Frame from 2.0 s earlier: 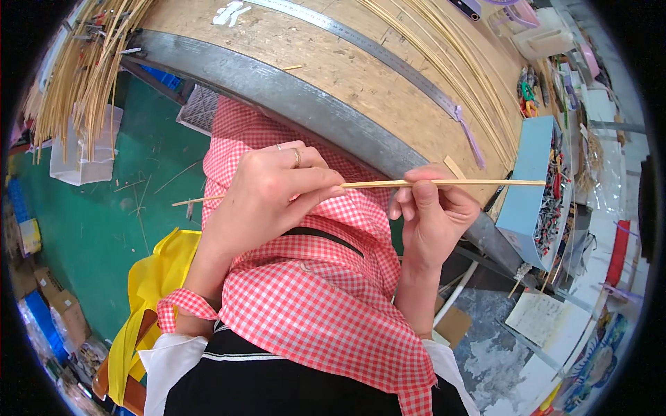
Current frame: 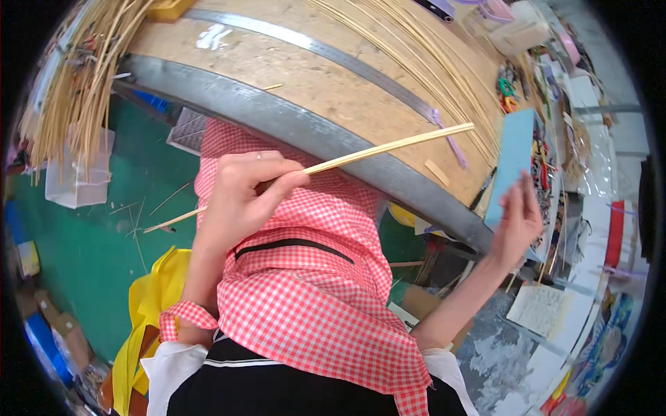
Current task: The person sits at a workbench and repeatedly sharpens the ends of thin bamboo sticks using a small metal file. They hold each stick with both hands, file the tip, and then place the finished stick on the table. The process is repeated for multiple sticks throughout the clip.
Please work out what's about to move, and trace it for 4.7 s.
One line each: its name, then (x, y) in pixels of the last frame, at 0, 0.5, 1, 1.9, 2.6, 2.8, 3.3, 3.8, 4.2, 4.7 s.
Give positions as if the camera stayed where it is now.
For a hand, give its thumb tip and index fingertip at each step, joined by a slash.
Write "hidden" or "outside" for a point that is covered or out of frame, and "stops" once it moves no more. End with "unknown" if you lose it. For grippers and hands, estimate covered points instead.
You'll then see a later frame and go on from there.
bundle of thin bamboo sticks: (317, 167) (318, 170) (324, 171) (331, 179) (368, 143) (367, 150) outside outside stops
bundle of thin bamboo sticks: hidden hidden hidden hidden hidden hidden hidden hidden (406, 12) (423, 19)
small metal clip: hidden (344, 174) (344, 176) (344, 185) (534, 214) (544, 221) hidden hidden hidden hidden
left hand: (298, 177)/(298, 173) (303, 175)/(303, 170) (308, 178)/(308, 171) (312, 185)/(313, 179) (200, 138)/(203, 118) (201, 147)/(203, 127) (45, 90)/(45, 87) unknown
right hand: (515, 189)/(522, 175) (350, 180)/(338, 164) (347, 182)/(340, 166) (349, 187)/(348, 163) (551, 210)/(546, 203) (556, 219)/(553, 209) (533, 201)/(526, 182) (489, 157)/(480, 150) (469, 98)/(473, 93) (488, 97)/(489, 97)

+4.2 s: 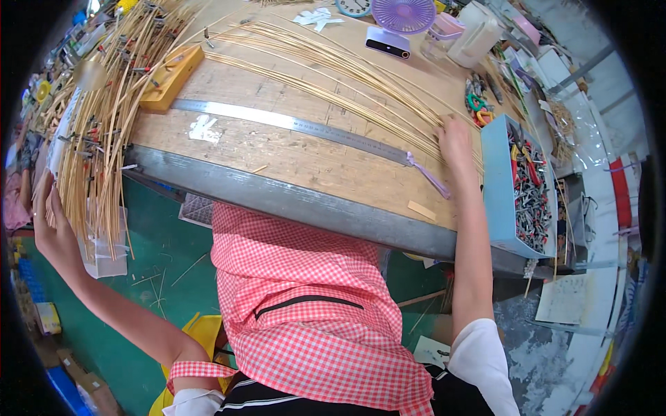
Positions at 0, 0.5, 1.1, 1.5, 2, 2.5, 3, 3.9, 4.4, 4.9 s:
bundle of thin bamboo sticks: (364, 62) (379, 67) (452, 93) (202, 190) (196, 207) (215, 227) (225, 229) (211, 199) (223, 199) (424, 154)
left hand: (52, 191)/(49, 175) (95, 212)/(94, 193) (230, 221)/(238, 205) (211, 217)/(218, 191) (174, 215)/(187, 197) (194, 224)/(203, 210) (210, 224)/(220, 212) (240, 219)/(249, 210) (239, 219)/(248, 211) (356, 216)/(363, 190)
right hand: (440, 128)/(443, 122) (457, 122)/(457, 121) (505, 222)/(500, 222) (341, 263)/(339, 263) (362, 263)/(359, 258) (409, 151)/(412, 148) (423, 137)/(426, 135) (329, 260)/(326, 253) (319, 274)/(321, 265) (399, 160)/(390, 142)

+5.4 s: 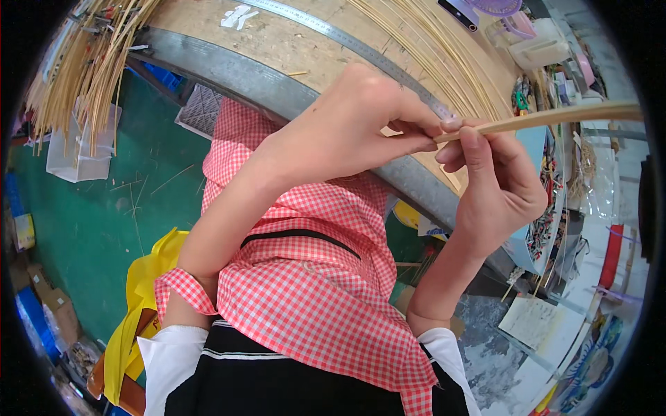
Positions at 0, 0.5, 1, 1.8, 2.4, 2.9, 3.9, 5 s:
bundle of thin bamboo sticks: (520, 122) (493, 113) (421, 80) (413, 68) (415, 79) (422, 104) (428, 132) (427, 166)
small metal clip: hidden hidden hidden hidden (420, 157) (392, 165) (374, 159) hidden
left hand: (419, 142)/(438, 127) (424, 123)/(441, 105) (332, 121)/(338, 116) (317, 139)/(324, 142) (319, 143)/(324, 144) (330, 154)/(337, 154) (343, 166)/(349, 161) (358, 180)/(384, 156)
right hand: (467, 127)/(472, 119) (480, 109)/(480, 116) (549, 176)/(551, 165) (544, 209)/(544, 207) (434, 166)/(432, 156) (398, 167)/(389, 164) (378, 169)/(375, 151) (332, 178)/(331, 174)

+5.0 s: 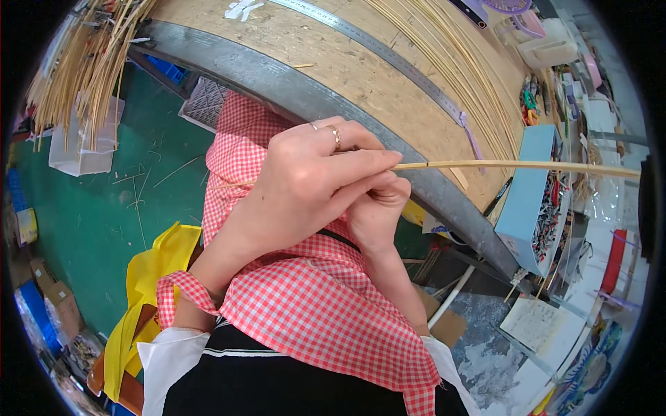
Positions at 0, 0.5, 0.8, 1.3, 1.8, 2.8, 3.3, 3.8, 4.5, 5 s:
bundle of thin bamboo sticks: (437, 164) (415, 176) (405, 182) (392, 166) (367, 140) (363, 154) (379, 162) (379, 163) (395, 196) (379, 197)
small metal clip: hidden hidden hidden (219, 190) hidden hidden (218, 186) (219, 189) (213, 190) (204, 188)
small metal clip: hidden hidden hidden hidden hidden (408, 161) (376, 173) (371, 181) hidden hidden
left hand: (367, 177)/(394, 152) (340, 181)/(353, 168) (344, 190)/(353, 170) (337, 175)/(337, 175) (315, 151)/(317, 148) (330, 161)/(333, 154) (344, 168)/(348, 159) (341, 172)/(342, 167) (366, 199)/(378, 181) (350, 200)/(356, 187)
right hand: (339, 174)/(338, 169) (462, 178)/(458, 166) (431, 182)/(429, 176) (531, 181)/(539, 166) (528, 222)/(528, 218) (411, 175)/(415, 164) (376, 177)/(375, 171) (381, 182)/(382, 157) (341, 195)/(342, 183) (420, 203)/(425, 194)

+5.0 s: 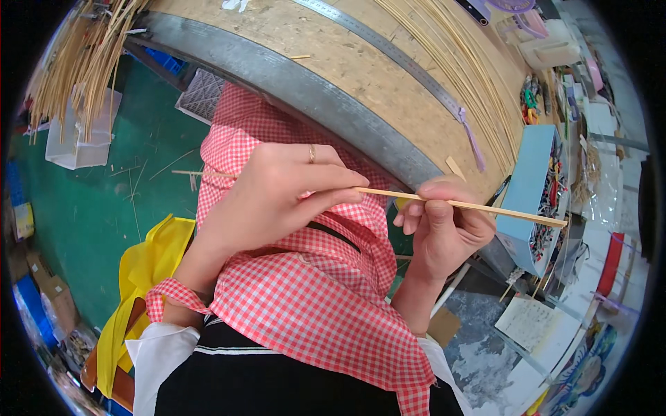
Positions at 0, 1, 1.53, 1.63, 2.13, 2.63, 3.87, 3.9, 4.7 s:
bundle of thin bamboo sticks: (375, 191) (332, 112) (328, 126) (328, 134) (341, 146) (348, 154) (355, 171) (354, 172) (385, 138)
small metal clip: (194, 181) hidden hidden hidden (162, 186) (168, 184) (174, 182) (175, 185) (218, 130)
small metal clip: hidden hidden hidden hidden (405, 162) (363, 165) (373, 184) (374, 186) (538, 224)
left hand: (345, 194)/(351, 181) (284, 135)/(281, 141) (295, 142)/(294, 145) (297, 144)/(299, 146) (316, 147)/(319, 148) (331, 156)/(331, 153) (339, 170)/(341, 166) (340, 172)/(343, 169) (174, 97)/(180, 86)
right hand: (418, 199)/(423, 190) (535, 221)/(542, 206) (541, 219)/(543, 218) (549, 218)/(553, 219) (412, 175)/(417, 169) (362, 179)/(382, 204) (419, 172)/(415, 155) (426, 175)/(419, 157) (547, 217)/(545, 205)

